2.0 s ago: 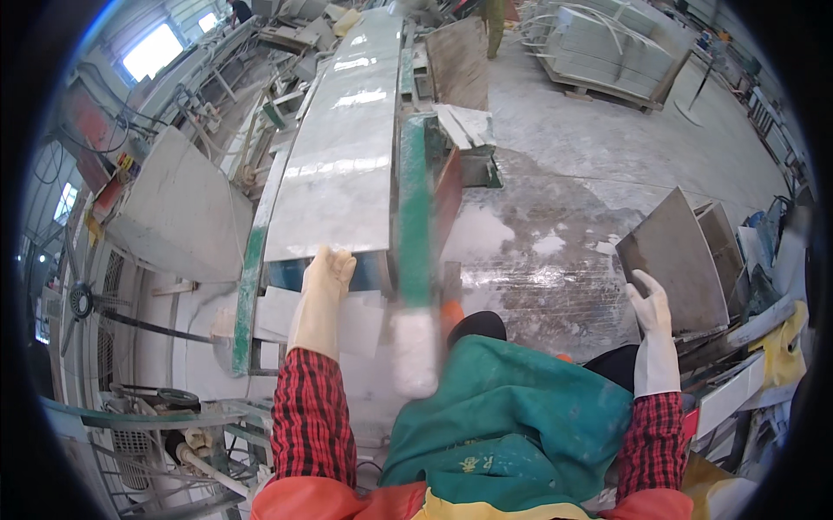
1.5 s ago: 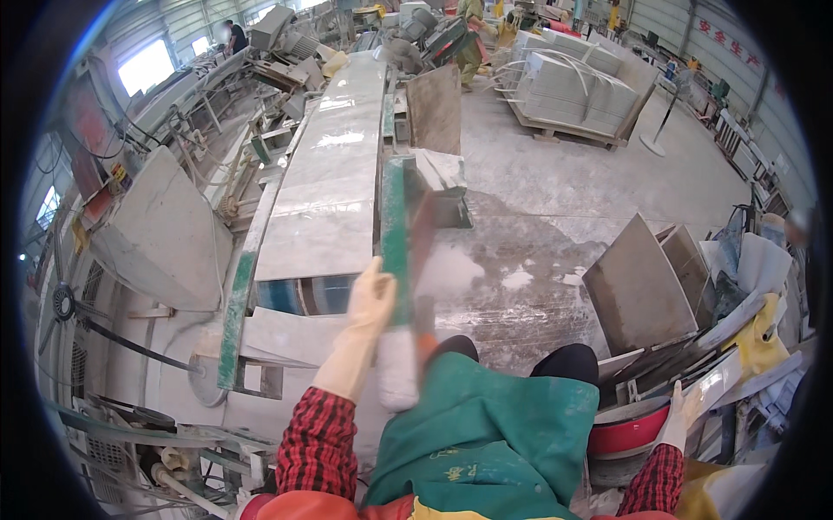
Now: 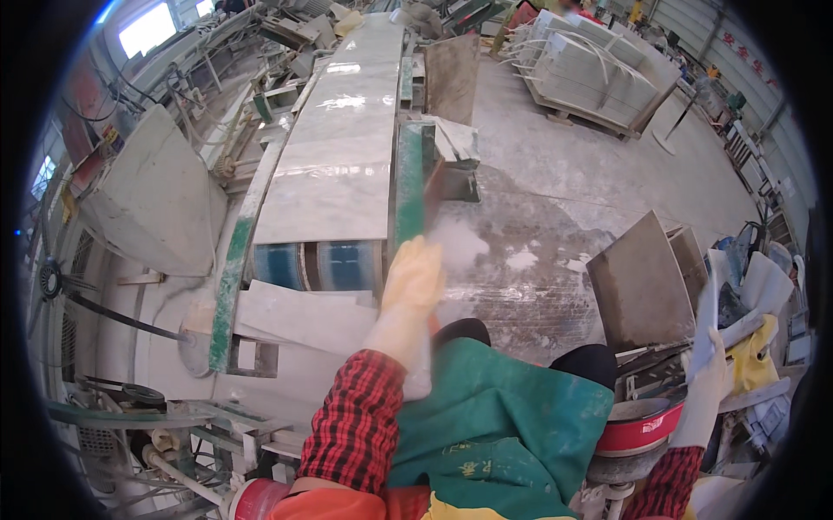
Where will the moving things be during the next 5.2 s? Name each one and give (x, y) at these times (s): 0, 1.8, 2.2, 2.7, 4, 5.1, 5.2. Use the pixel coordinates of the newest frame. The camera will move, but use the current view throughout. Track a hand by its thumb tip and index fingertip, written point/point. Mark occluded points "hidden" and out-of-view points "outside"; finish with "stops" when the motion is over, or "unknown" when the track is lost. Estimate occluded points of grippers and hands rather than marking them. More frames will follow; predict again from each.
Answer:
white marble tile: (708, 322) (565, 238) (416, 225) (324, 253) (331, 245) (332, 239) (339, 229)
left hand: (440, 271)/(437, 249) (530, 245)/(527, 241) (367, 235)/(368, 228) (299, 270)/(296, 265) (304, 257)/(309, 253) (315, 252)/(326, 215) (315, 246)/(328, 212)
right hand: (713, 327)/(707, 332) (560, 300)/(568, 264) (622, 264)/(609, 268) (607, 279)/(608, 289) (596, 273)/(599, 291) (592, 273)/(594, 293) (592, 274)/(590, 289)

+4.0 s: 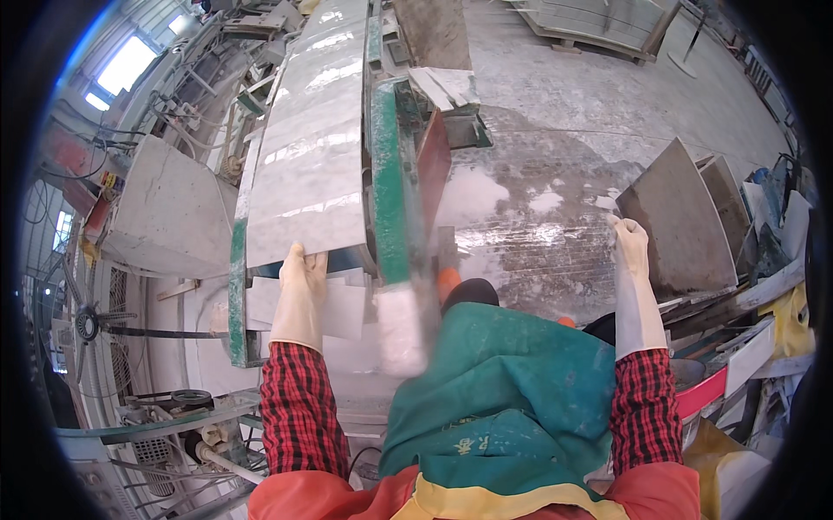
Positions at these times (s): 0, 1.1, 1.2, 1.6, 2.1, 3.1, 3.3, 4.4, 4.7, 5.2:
white marble tile: (306, 231) (300, 228) (309, 215) (316, 197) (306, 202) stops
white marble tile: hidden hidden hidden (743, 381) (740, 365) (724, 372) (728, 377) (584, 203) (554, 181) (302, 243)
left hand: (296, 244)/(302, 238) (304, 237)/(308, 198) (305, 230)/(311, 194) (300, 229)/(302, 192) (340, 225)/(337, 176) (341, 235)/(333, 191) (344, 230)/(334, 192) (561, 182)/(565, 184) (523, 167)/(523, 162) (282, 258)/(286, 256)
right hand: (611, 215)/(617, 236) (605, 216)/(611, 239) (605, 217)/(606, 234) (660, 239)/(661, 250) (714, 364)/(719, 379) (715, 380)/(711, 386) (722, 394)/(715, 389) (614, 224)/(601, 227) (641, 207)/(622, 213) (646, 206)/(636, 218)

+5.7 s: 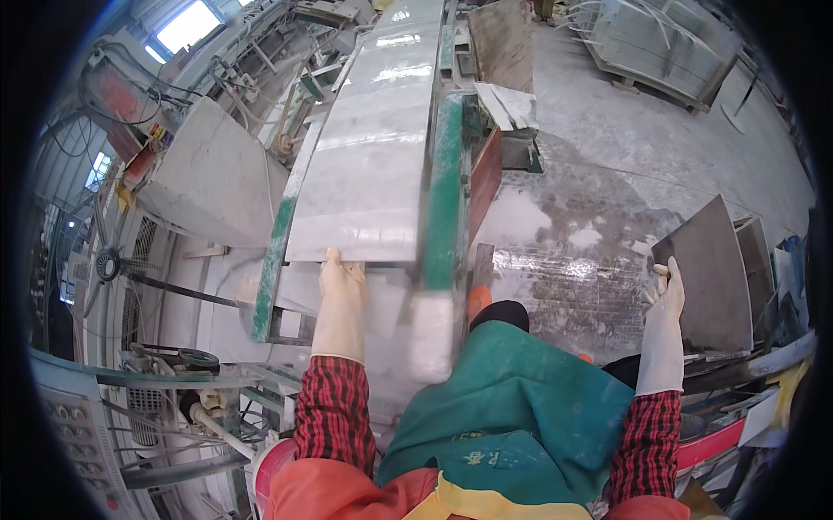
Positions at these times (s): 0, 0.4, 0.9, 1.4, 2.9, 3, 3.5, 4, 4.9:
white marble tile: (353, 239) (350, 242) (352, 233) (350, 234) (362, 226) (361, 226) (363, 221) (354, 216) (354, 213)
left hand: (332, 248)/(336, 242) (331, 248)/(337, 244) (332, 245)/(342, 242) (328, 243)/(341, 239) (364, 237)/(380, 194) (367, 236)/(383, 193) (370, 238)/(385, 189) (374, 232)/(388, 188) (380, 211)/(388, 188)
right hand: (675, 257)/(662, 268) (673, 256)/(660, 267) (669, 253)/(655, 267) (667, 254)/(654, 267) (664, 253)/(649, 265) (664, 253)/(649, 265) (654, 250)/(640, 264) (650, 251)/(636, 266) (643, 251)/(631, 266)

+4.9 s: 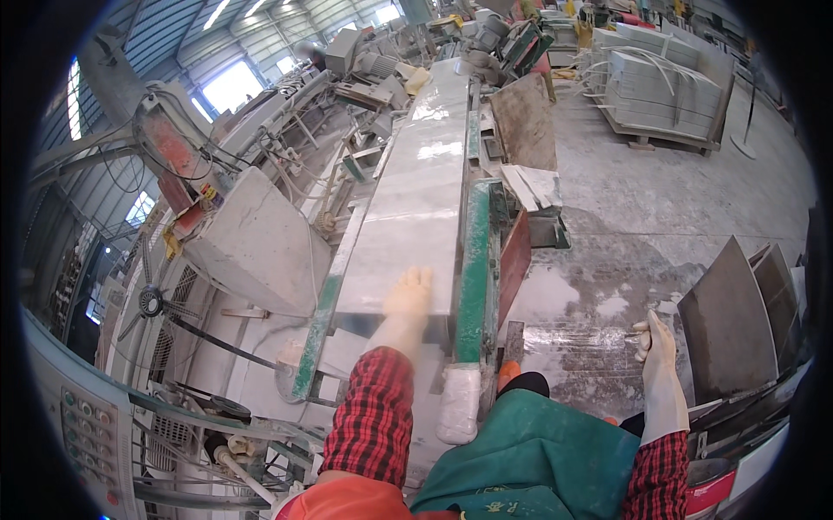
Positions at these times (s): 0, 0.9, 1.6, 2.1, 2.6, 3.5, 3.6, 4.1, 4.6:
white marble tile: (396, 294) (398, 289) (400, 288) (406, 285) (405, 277) stops
white marble tile: hidden hidden hidden hidden (748, 481) (747, 477) (754, 452) (700, 300) (633, 319)
left hand: (419, 293)/(426, 272) (418, 297)/(427, 270) (410, 304)/(422, 265) (414, 296)/(424, 263) (461, 312)/(470, 282) (439, 311)/(445, 284) (438, 306)/(444, 279) (571, 298)/(571, 272) (619, 290)/(627, 296)
right hand: (655, 312)/(645, 328) (651, 311)/(642, 328) (655, 309)/(644, 327) (681, 312)/(670, 324) (738, 471)/(740, 488) unknown

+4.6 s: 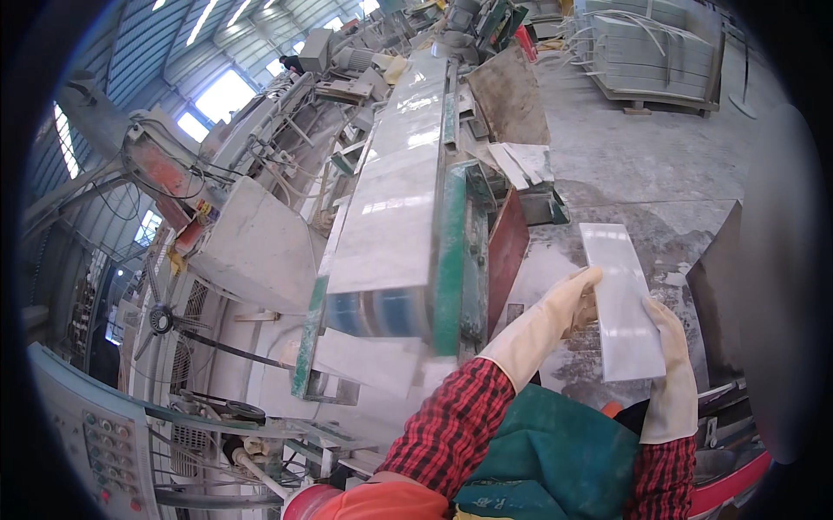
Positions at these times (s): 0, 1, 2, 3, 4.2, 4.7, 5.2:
white marble tile: (622, 302) (365, 304) (375, 304) (379, 298) (381, 291) (380, 290) (384, 284)
left hand: (603, 270)/(615, 276) (346, 315)/(355, 312) (358, 311)/(364, 307) (365, 306)/(372, 304) (381, 302)/(380, 267) (380, 300)/(382, 265) (380, 304)/(381, 259)
right hand: (652, 297)/(635, 298) (665, 290)/(652, 289) (658, 290)/(646, 289) (652, 288)/(642, 287) (660, 291)/(651, 290) (654, 292)/(646, 290) (653, 290)/(643, 290)

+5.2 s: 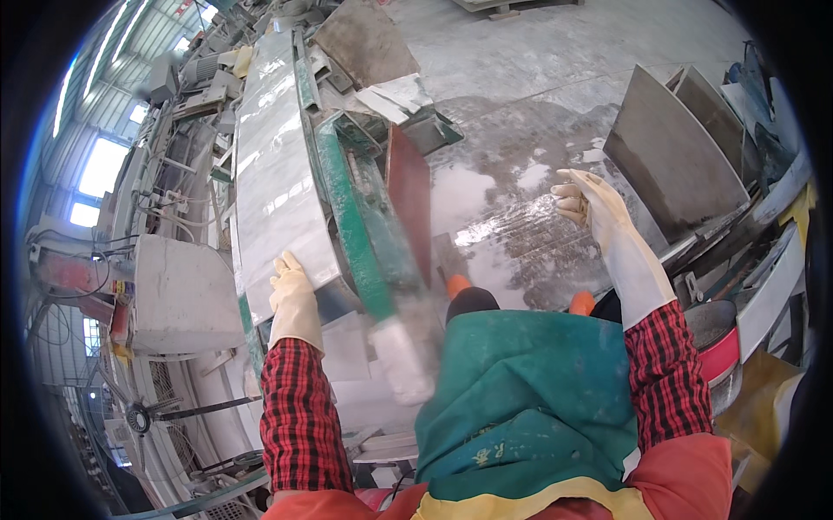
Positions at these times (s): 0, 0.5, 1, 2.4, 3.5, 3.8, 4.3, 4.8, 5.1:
white marble tile: (293, 278) (293, 275) (292, 275) (289, 267) (279, 262) stops
white marble tile: hidden hidden hidden hidden (732, 325) (728, 330) (729, 320) (734, 160) (552, 103)
left hand: (303, 298)/(285, 253) (302, 297)/(284, 251) (303, 295)/(284, 248) (301, 291)/(281, 244) (295, 286)/(277, 255) (309, 271)/(289, 243) (295, 295)/(277, 267) (311, 259)/(293, 228) (457, 196)/(434, 156)
right hand: (575, 171)/(564, 174) (574, 171)/(566, 174) (574, 172)/(565, 175) (571, 171)/(563, 175) (732, 269)/(757, 269) (724, 326)/(750, 338) (747, 310)/(747, 309) (741, 168)/(744, 160) (576, 113)/(567, 117)

